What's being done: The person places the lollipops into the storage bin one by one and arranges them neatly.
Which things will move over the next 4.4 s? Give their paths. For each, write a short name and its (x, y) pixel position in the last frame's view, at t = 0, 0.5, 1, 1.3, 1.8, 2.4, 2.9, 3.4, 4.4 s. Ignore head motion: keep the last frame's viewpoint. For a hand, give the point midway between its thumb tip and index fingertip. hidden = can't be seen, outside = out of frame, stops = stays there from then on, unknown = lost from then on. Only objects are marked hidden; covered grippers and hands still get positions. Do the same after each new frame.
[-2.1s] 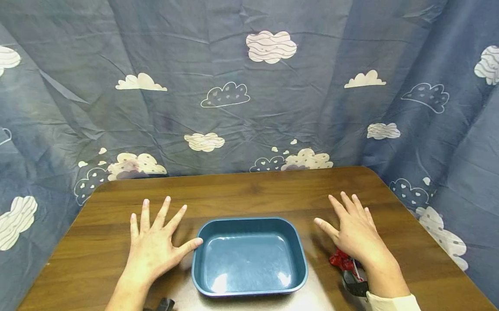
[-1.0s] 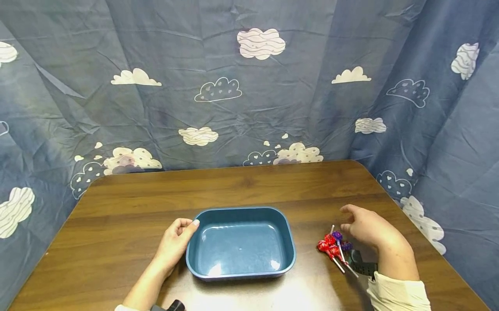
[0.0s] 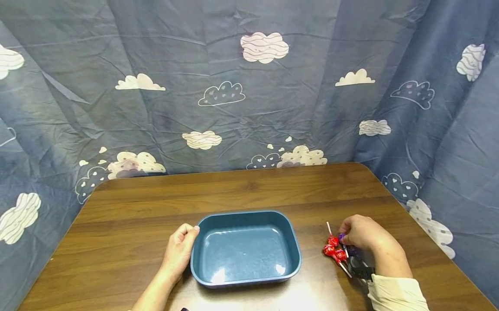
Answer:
purple lollipop: (342, 238) (346, 229) (342, 212) (326, 208) (291, 204) (258, 208) (235, 211) (216, 230) (206, 242)
left hand: (205, 233) (205, 233) (204, 233) (204, 233) (203, 232) (204, 231) (204, 232) (209, 222) (209, 224)
right hand: (348, 238) (350, 227) (345, 212) (331, 206) (295, 203) (263, 208) (240, 211) (221, 227) (214, 240)

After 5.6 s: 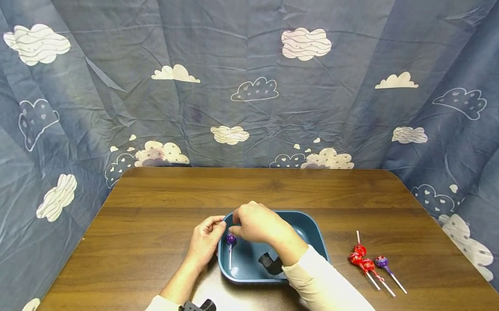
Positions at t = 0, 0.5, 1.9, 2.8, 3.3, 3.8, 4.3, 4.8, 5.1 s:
red lollipop: (360, 251) (360, 251) (362, 251) (352, 243) (350, 220) (317, 205) (289, 204) (260, 211) (253, 219)
right hand: (242, 229) (283, 217) (369, 245) (359, 241) (353, 222) (321, 207) (296, 207) (269, 214) (262, 221)

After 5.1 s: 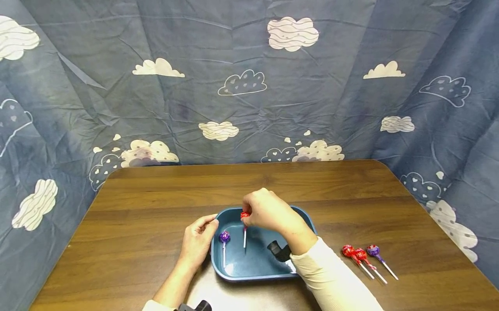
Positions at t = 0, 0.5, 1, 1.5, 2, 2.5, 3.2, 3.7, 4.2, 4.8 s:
red lollipop: (245, 217) (236, 234) (234, 236) stops
right hand: (253, 219) (244, 234) (242, 235) (243, 234) (241, 234) (242, 235) (293, 208) (347, 225) (346, 224) (371, 238)

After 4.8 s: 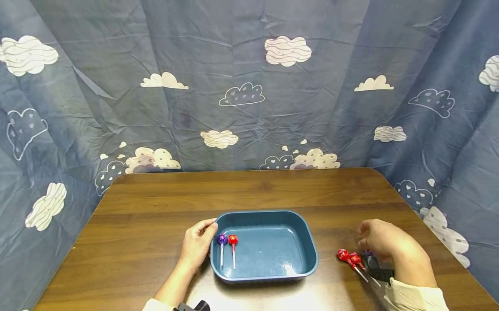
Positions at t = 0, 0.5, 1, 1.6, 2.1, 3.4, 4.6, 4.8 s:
purple lollipop: (367, 254) (365, 252) (363, 244) (342, 208) (308, 195) (243, 213) (243, 238) (243, 238)
right hand: (364, 240) (368, 250) (369, 243) (346, 208) (313, 195) (248, 213) (248, 236) (249, 236)

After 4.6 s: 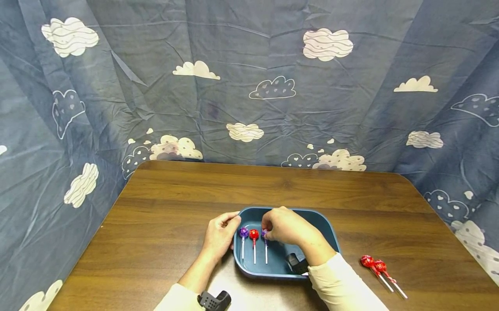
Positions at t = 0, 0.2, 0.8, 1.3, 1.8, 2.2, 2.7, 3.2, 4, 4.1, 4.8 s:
red lollipop: (367, 261) (367, 261) (367, 261) (367, 261) (367, 261) (367, 261) (367, 261) (363, 256) (357, 249) (357, 246) (346, 210)
right hand: (272, 234) (272, 234) (271, 236) (272, 229) (290, 228) (325, 230) (364, 234) (369, 256) (369, 251) (367, 248) (352, 212)

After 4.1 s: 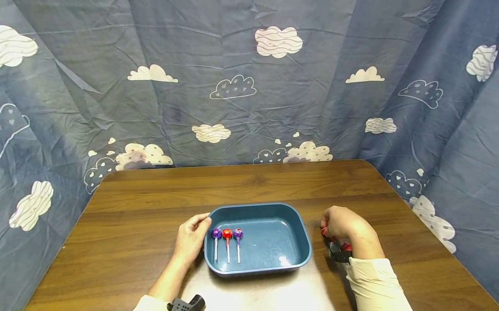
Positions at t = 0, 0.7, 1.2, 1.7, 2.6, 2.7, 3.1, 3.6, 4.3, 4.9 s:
red lollipop: (325, 232) (309, 197) (276, 191) (251, 205) (249, 228) (248, 230) stops
right hand: (333, 231) (313, 199) (281, 192) (256, 207) (255, 226) stops

